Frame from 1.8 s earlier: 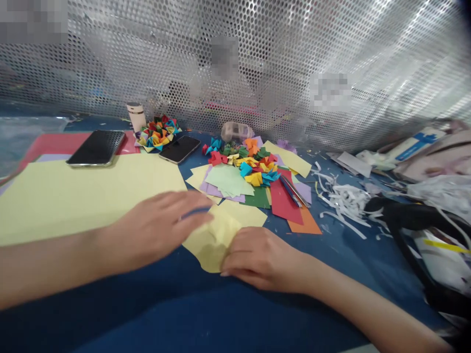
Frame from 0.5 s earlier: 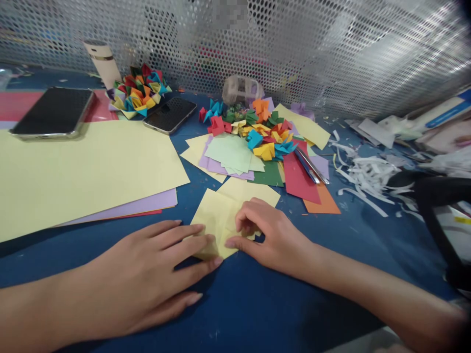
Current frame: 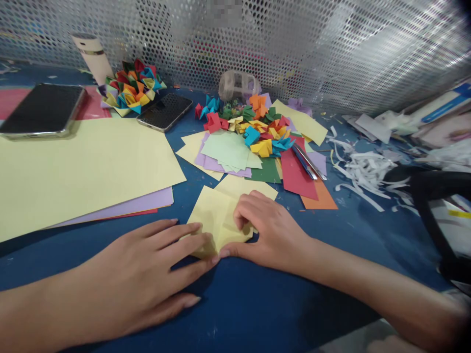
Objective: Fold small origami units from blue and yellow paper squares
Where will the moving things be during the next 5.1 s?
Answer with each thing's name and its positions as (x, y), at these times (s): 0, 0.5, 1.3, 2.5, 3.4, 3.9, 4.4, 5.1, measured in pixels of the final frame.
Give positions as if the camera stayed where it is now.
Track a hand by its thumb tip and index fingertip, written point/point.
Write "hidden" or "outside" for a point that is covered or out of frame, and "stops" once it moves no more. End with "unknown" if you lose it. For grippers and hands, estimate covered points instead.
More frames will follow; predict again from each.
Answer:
pale yellow creased origami paper square: (217, 222) (214, 224) (214, 228) (207, 212) (208, 214) (207, 212) (209, 208) (216, 205)
left hand: (199, 293)/(218, 264) (169, 243)/(213, 214) (161, 192)/(211, 183) (190, 264)/(187, 271) (191, 276)/(210, 255) (197, 284)/(215, 250) (200, 289)/(217, 252) (196, 277)/(203, 236)
right hand: (217, 247)/(244, 230) (233, 248)/(253, 220) (262, 198)/(244, 200) (242, 236)/(235, 238) (218, 227)/(226, 220) (214, 221)/(222, 216) (226, 210)/(227, 192) (248, 221)/(238, 226)

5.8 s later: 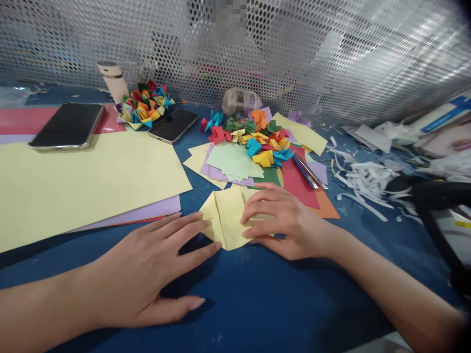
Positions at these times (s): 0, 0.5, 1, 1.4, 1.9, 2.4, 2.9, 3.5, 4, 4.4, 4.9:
pale yellow creased origami paper square: (225, 219) (224, 221) (224, 219) (223, 220) (224, 219) (225, 219) (225, 209) (221, 231) (217, 232) stops
left hand: (197, 295)/(221, 248) (195, 296)/(224, 256) (196, 293)/(230, 254) (197, 293)/(227, 254) (197, 290)/(227, 253) (196, 295)/(227, 256) (197, 278)/(211, 239) (195, 275)/(217, 246) (196, 287)/(218, 267) (197, 288)/(218, 268) (200, 299)/(223, 265)
right hand: (249, 234)/(247, 242) (232, 233)/(240, 231) (225, 229)/(235, 225) (225, 227)/(237, 226) (223, 235)/(231, 217) (246, 208)/(241, 186) (255, 203)/(246, 208) (250, 246)/(238, 252) (242, 252)/(242, 253) (226, 237)/(224, 236) (223, 238)/(222, 234)

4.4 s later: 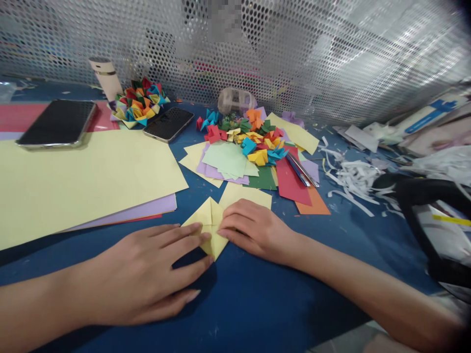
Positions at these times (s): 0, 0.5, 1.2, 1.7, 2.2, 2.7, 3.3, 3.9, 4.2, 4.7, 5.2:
pale yellow creased origami paper square: (211, 227) (211, 225) (213, 225) (213, 225) (212, 225) (211, 225) (214, 212) stops
left hand: (194, 283)/(215, 264) (197, 294)/(220, 260) (195, 302)/(221, 260) (195, 310)/(221, 260) (192, 307)/(219, 262) (192, 296)/(220, 260) (189, 269)/(213, 247) (196, 271)/(222, 254) (195, 272)/(220, 250) (201, 275)/(218, 251) (203, 276)/(216, 250)
right hand: (222, 233)/(220, 232) (219, 234)/(218, 230) (248, 236)/(246, 238) (246, 240)/(250, 243) (240, 236)/(233, 232) (237, 245)/(233, 238) (238, 233)/(226, 234) (224, 236)/(228, 237) (221, 236)/(226, 234) (223, 234)/(228, 231) (231, 254)/(223, 248)

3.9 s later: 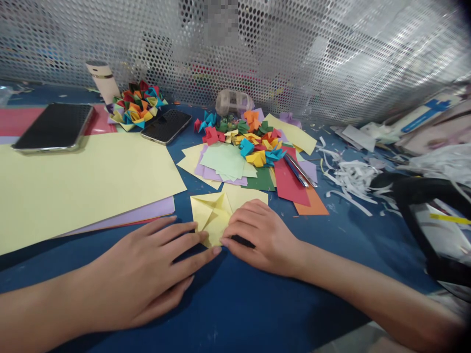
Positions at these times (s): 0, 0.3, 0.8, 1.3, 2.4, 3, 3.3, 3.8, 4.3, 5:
pale yellow creased origami paper square: (212, 217) (212, 215) (212, 216) (214, 217) (214, 216) (211, 219) (214, 218) (220, 217) (220, 208) (213, 210)
left hand: (195, 274)/(221, 257) (194, 275)/(218, 252) (200, 279)/(217, 253) (202, 279)/(215, 253) (199, 279)/(212, 246) (200, 278)/(211, 251) (199, 278)/(213, 250) (198, 278)/(215, 245) (190, 266)/(214, 236) (193, 279)/(211, 231)
right hand: (222, 239)/(227, 239) (220, 238)/(225, 236) (221, 236)/(227, 233) (230, 257)/(221, 250) (225, 241)/(222, 237) (226, 238)/(220, 229) (227, 238)/(227, 237) (242, 220)/(224, 216) (234, 233)/(222, 233) (229, 245)/(229, 242)

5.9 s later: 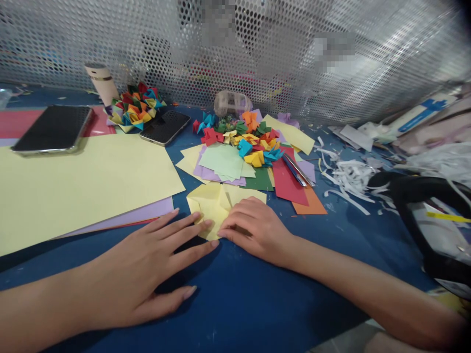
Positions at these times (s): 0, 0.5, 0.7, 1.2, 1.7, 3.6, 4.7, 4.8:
left hand: (190, 290)/(221, 248) (191, 289)/(221, 246) (192, 284)/(218, 243) (190, 287)/(219, 244) (183, 248)/(206, 209) unknown
right hand: (218, 232)/(222, 232) (220, 233)/(226, 231) (222, 232)/(227, 232) (228, 247)/(233, 241) (224, 229)/(226, 229) (229, 231)/(227, 233) (235, 215)/(225, 212) (232, 219)/(225, 216)

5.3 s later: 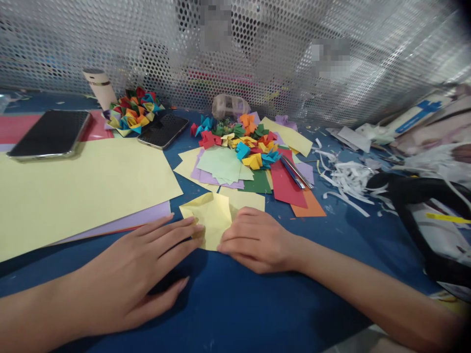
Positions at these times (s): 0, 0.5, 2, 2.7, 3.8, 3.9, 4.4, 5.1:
pale yellow creased origami paper square: (209, 220) (208, 219) (208, 220) (209, 221) (210, 218) (211, 218) (205, 205) (208, 215)
left hand: (180, 276)/(209, 243) (181, 278)/(214, 252) (182, 276)/(215, 255) (181, 281)/(208, 251) (183, 287)/(220, 256) (183, 285)/(218, 252) (186, 267)/(201, 225) (183, 273)/(212, 244)
right hand: (225, 251)/(220, 250) (224, 245)/(225, 246) (225, 246)/(230, 242) (225, 241)/(226, 240) (220, 229)/(218, 211) (230, 219)/(222, 211) (234, 212)/(228, 208) (221, 246)/(225, 238)

